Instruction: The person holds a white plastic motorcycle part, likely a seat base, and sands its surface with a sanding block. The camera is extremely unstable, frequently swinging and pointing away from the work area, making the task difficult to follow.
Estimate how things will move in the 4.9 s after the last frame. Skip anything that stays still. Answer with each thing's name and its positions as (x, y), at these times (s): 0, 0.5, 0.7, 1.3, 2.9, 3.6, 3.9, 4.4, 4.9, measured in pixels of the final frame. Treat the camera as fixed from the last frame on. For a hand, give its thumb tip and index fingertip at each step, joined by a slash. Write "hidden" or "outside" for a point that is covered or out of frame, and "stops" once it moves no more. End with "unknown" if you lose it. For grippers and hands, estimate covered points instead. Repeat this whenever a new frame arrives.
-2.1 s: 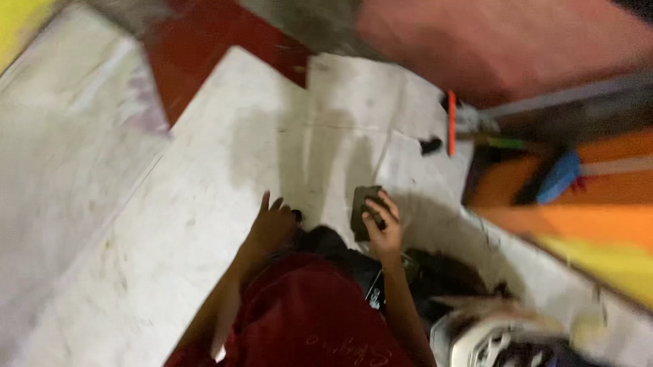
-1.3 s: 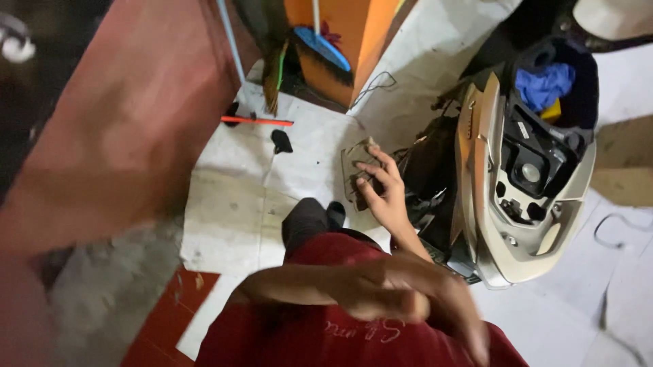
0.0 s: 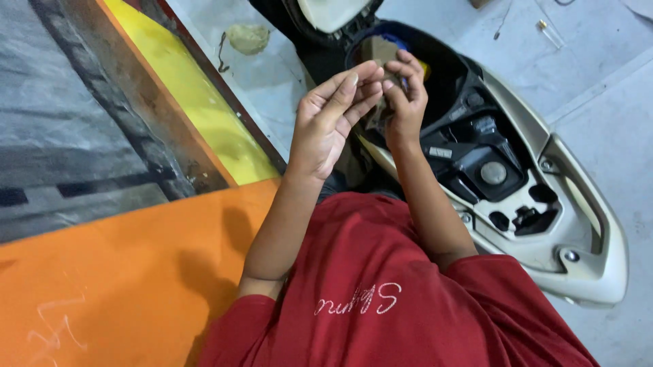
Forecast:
folded olive-brown cloth: (380, 71) outside outside outside outside outside outside outside outside
black motorcycle seat with white plastic base: (329, 12) (329, 12) outside outside outside outside outside outside outside
left hand: (348, 82)/(370, 66) outside outside outside unknown
right hand: (388, 85)/(390, 67) outside outside outside outside outside outside outside outside

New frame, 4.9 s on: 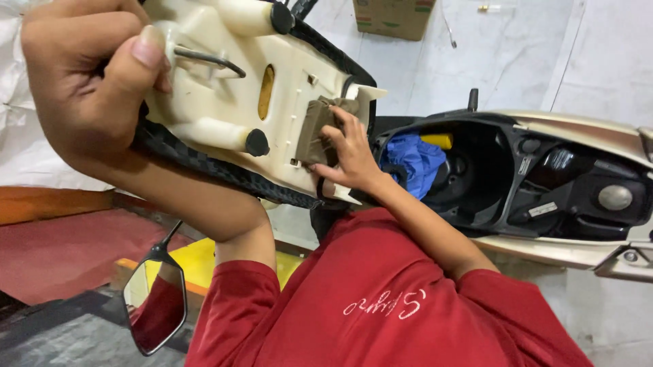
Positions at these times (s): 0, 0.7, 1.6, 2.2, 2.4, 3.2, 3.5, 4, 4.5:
folded olive-brown cloth: (320, 133) (315, 119) (316, 137) hidden hidden (317, 118) (313, 123) (323, 130) (317, 117)
black motorcycle seat with white plastic base: (245, 90) (250, 84) (249, 86) (261, 85) (249, 83) (233, 78) (238, 77) (235, 72) (231, 72)
left hand: (151, 48)/(155, 80) (142, 102)/(182, 86) (139, 117)/(167, 118) (154, 102)/(168, 90) (150, 116)/(167, 92) (83, 46)/(135, 55) (69, 46)/(129, 59) (66, 41)/(120, 60) (118, 13)/(136, 17)
right hand: (314, 165)/(322, 127) (310, 152)/(322, 112) (317, 158)/(325, 121) (311, 145)/(328, 96) (314, 156)/(324, 106) (319, 148)/(326, 111) (315, 155)/(317, 119) (327, 157)/(330, 123) (316, 143)/(324, 108)

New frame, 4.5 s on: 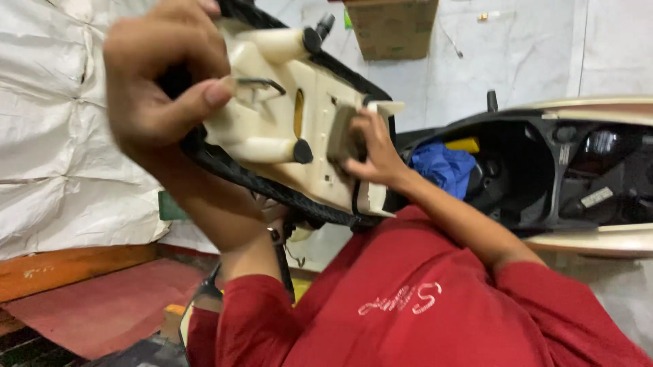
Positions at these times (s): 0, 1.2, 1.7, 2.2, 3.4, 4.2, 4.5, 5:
folded olive-brown cloth: (345, 138) (341, 141) (339, 146) (338, 140) (347, 150) (346, 152) (347, 136) (350, 151)
left hand: (207, 78)/(211, 78) outside (240, 191)/(225, 147) (216, 92)/(220, 42) (200, 109)/(214, 109) (191, 108)/(216, 111) stops
right hand: (347, 162)/(351, 128) (345, 171)/(350, 131) (343, 179)/(346, 139) (338, 170)/(342, 132) (350, 177)/(351, 141) (350, 177)/(348, 146) (346, 167)/(346, 135) (354, 177)/(352, 147)

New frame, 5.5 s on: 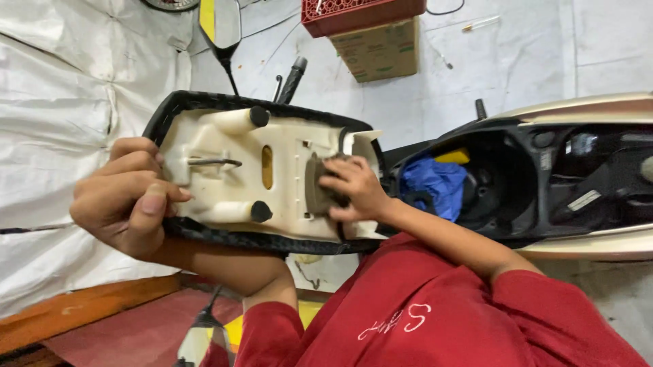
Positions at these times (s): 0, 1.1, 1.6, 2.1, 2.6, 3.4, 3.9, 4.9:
folded olive-brown cloth: (322, 185) (318, 192) (314, 181) (317, 190) (326, 196) (329, 194) (330, 202) (325, 189)
black motorcycle seat with white plastic base: (250, 168) (221, 168) (193, 166) (194, 188) (240, 190) (256, 190) (254, 189) (246, 189)
left hand: (154, 197)/(175, 186) (164, 191)/(180, 185) (149, 194)/(167, 185) (154, 220)/(164, 199) (189, 211)/(196, 195) (173, 203)/(190, 203) (161, 203)/(184, 201) (157, 210)/(183, 204)
right hand: (332, 208)/(324, 179) (326, 214)/(324, 182) (318, 207)/(320, 176) (315, 207)/(324, 177) (325, 213)/(332, 185) (326, 218)/(331, 185) (332, 223)/(331, 191) (323, 210)/(324, 186)

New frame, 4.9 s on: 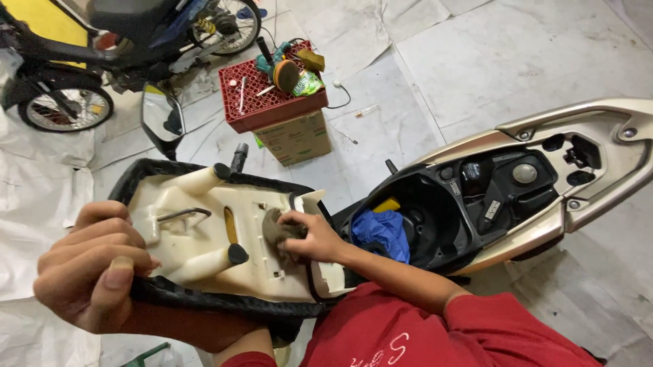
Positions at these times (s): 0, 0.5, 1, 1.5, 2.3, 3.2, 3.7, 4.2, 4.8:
folded olive-brown cloth: (283, 233) (276, 243) (292, 249) (289, 243) (285, 235) (280, 242) (284, 235) (281, 234) (286, 243)
black motorcycle seat with white plastic base: (216, 229) (212, 238) (212, 237) (210, 242) stops
left hand: (122, 263)/(146, 259) (119, 265)/(144, 265) (113, 267)/(138, 267) (114, 268)/(142, 269) (437, 267)/(414, 265) (427, 252)/(416, 257) (429, 256)/(408, 256) (407, 251)/(388, 247) (169, 221)/(154, 194)
right hand: (287, 253)/(281, 232) (287, 263)/(280, 237) (296, 269)/(289, 249) (297, 265)/(292, 250) (293, 266)/(288, 250) (300, 261)/(291, 254) (302, 260)/(291, 250) (305, 254)/(289, 244) (302, 269)/(293, 262)

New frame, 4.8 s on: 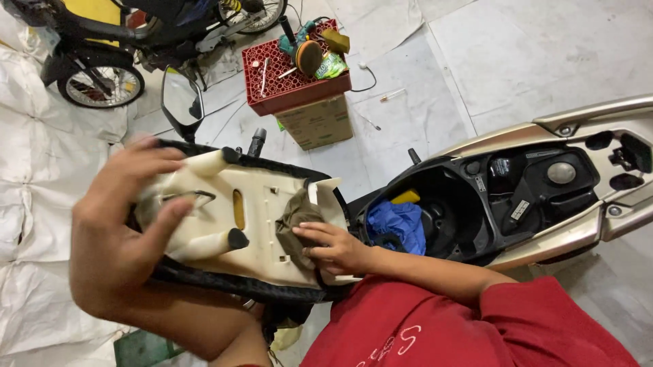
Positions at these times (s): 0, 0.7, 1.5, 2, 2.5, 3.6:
folded olive-brown cloth: (299, 226) (301, 209) (293, 210) (295, 225) (291, 239) (276, 260)
black motorcycle seat with white plastic base: (225, 214) (226, 205) (224, 198) (228, 206) (227, 210) (232, 214)
left hand: (185, 197)/(172, 170) (175, 219)/(187, 219) (184, 220)/(185, 233) (179, 238)/(176, 247) (181, 236)/(176, 255) (177, 238)/(181, 259)
right hand: (314, 252)/(305, 246) (312, 236)/(307, 222) (293, 236)/(296, 206) (296, 252)/(296, 216) (295, 265)/(291, 231) (290, 295)/(278, 256)

